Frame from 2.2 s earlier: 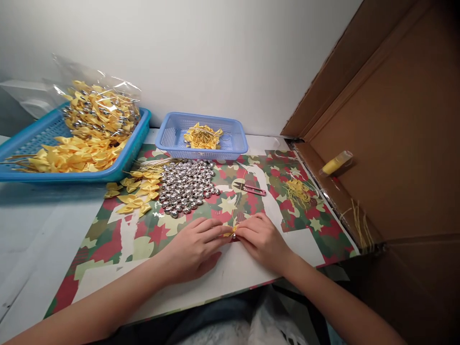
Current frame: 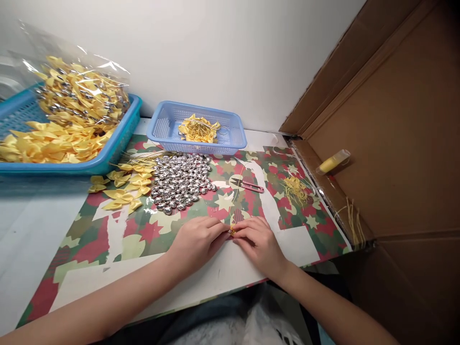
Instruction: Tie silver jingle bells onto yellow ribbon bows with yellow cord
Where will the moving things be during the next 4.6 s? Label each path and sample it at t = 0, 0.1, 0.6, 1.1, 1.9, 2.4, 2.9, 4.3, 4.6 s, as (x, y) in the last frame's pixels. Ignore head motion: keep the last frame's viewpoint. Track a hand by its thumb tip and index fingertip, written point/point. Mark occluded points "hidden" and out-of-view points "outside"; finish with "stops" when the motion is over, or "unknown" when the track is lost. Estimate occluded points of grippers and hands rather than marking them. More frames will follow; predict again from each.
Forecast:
yellow ribbon bow with silver bell: (232, 229) (232, 230) (231, 234) (229, 232) (232, 235) (235, 236) (234, 235) (225, 251) (218, 249)
left hand: (228, 231)/(227, 232) (228, 231)/(227, 233) (218, 236)/(226, 236) (220, 240)/(227, 241) (217, 245)/(227, 246) (219, 251)/(235, 245) (218, 260)/(236, 253) (216, 254)/(227, 255) (213, 253)/(224, 255)
right hand: (234, 235)/(232, 240) (233, 237)/(232, 241) (238, 247)/(231, 245) (232, 235)/(229, 235) (243, 236)/(236, 232) (247, 224)/(239, 224) (227, 207)/(224, 212) (149, 164)/(146, 160) (138, 159)/(139, 155)

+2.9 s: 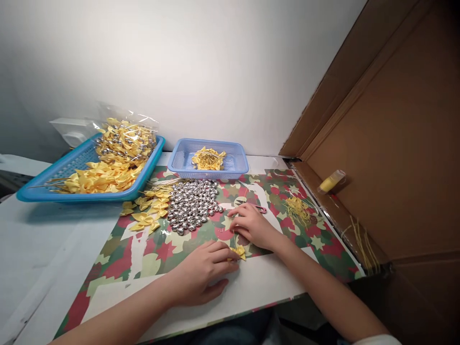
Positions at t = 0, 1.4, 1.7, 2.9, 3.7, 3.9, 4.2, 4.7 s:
yellow ribbon bow with silver bell: (239, 252) (230, 265) (224, 264) (229, 262) stops
short yellow cord: hidden hidden hidden (208, 211) (205, 203) (215, 218) (215, 222) (219, 228)
left hand: (225, 281)/(242, 273) (224, 273)/(233, 273) (220, 272)/(231, 274) (203, 214)/(206, 212) (191, 208)/(193, 209) (212, 225)/(211, 229) (215, 224)/(213, 223) (217, 228)/(218, 223)
right hand: (233, 227)/(231, 232) (168, 190)/(166, 186) (160, 187)/(161, 183) (212, 211)/(215, 217) (220, 203)/(217, 207) (225, 214)/(220, 218) (222, 224)/(216, 222) (225, 220)/(228, 222)

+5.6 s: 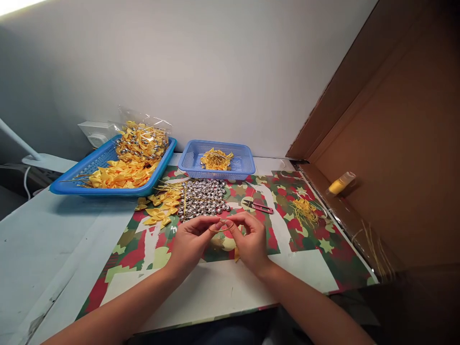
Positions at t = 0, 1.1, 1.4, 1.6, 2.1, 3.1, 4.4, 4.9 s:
short yellow cord: (224, 228) (225, 234) (220, 233) (221, 235) (222, 236) (225, 243) (227, 243) (224, 249)
left hand: (223, 224)/(222, 222) (223, 227)/(224, 223) (221, 224)/(222, 222) (222, 225)/(222, 222) (222, 226)/(223, 223) (221, 233)/(227, 230) (221, 237)/(225, 238) (225, 239)/(225, 242)
right hand: (227, 220)/(226, 222) (226, 224)/(226, 223) (224, 227)/(222, 225) (224, 226)/(223, 224) (225, 225)/(224, 225) (230, 235)/(227, 245) (228, 236)/(221, 244) (229, 238)/(229, 250)

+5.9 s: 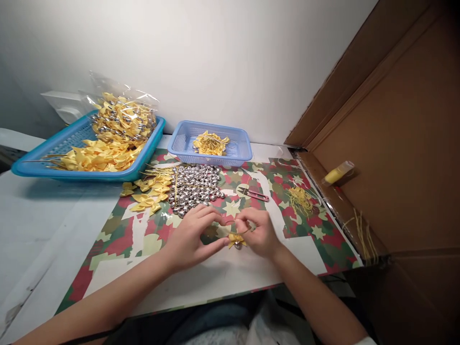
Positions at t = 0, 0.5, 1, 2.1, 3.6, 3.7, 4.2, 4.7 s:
yellow ribbon bow with silver bell: (236, 241) (236, 240) (236, 231) (242, 226) stops
short yellow cord: (245, 232) (243, 245) (243, 242) (240, 238) (242, 239) (242, 239) stops
left hand: (227, 235)/(224, 231) (232, 235)/(229, 237) (237, 235)/(237, 237) (232, 232)/(238, 234) (240, 234)/(237, 237) (240, 233)/(236, 240) (241, 233)/(237, 241) (239, 231)/(237, 237)
right hand: (238, 221)/(241, 233) (243, 239)/(246, 248) (243, 233)/(241, 243) (245, 232)/(236, 236) (244, 232)/(239, 240) (244, 232)/(239, 239) (244, 234)/(241, 238) (247, 232)/(238, 236)

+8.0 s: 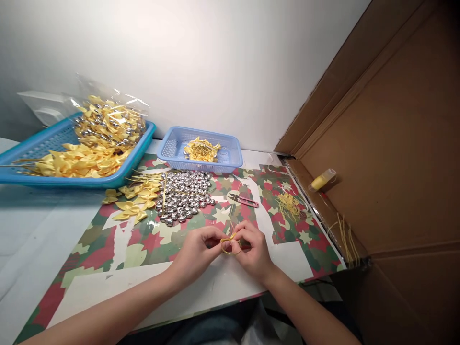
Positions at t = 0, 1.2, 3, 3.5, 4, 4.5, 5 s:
yellow ribbon bow with silver bell: (228, 241) (218, 233) (183, 168) (214, 250) (208, 193) (208, 205) (206, 207)
short yellow cord: (229, 248) (211, 234) hidden (178, 240) hidden hidden hidden
needle with thin yellow thread: (232, 208) hidden hidden hidden (228, 181) (213, 208) (213, 211)
left hand: (234, 242)/(232, 246) (222, 234)/(213, 242) (181, 174)/(176, 175) (203, 239)/(194, 233) (205, 192)/(198, 199) (204, 207)/(202, 209) (202, 208)/(200, 210)
right hand: (232, 240)/(234, 247) (230, 224)/(229, 233) unknown

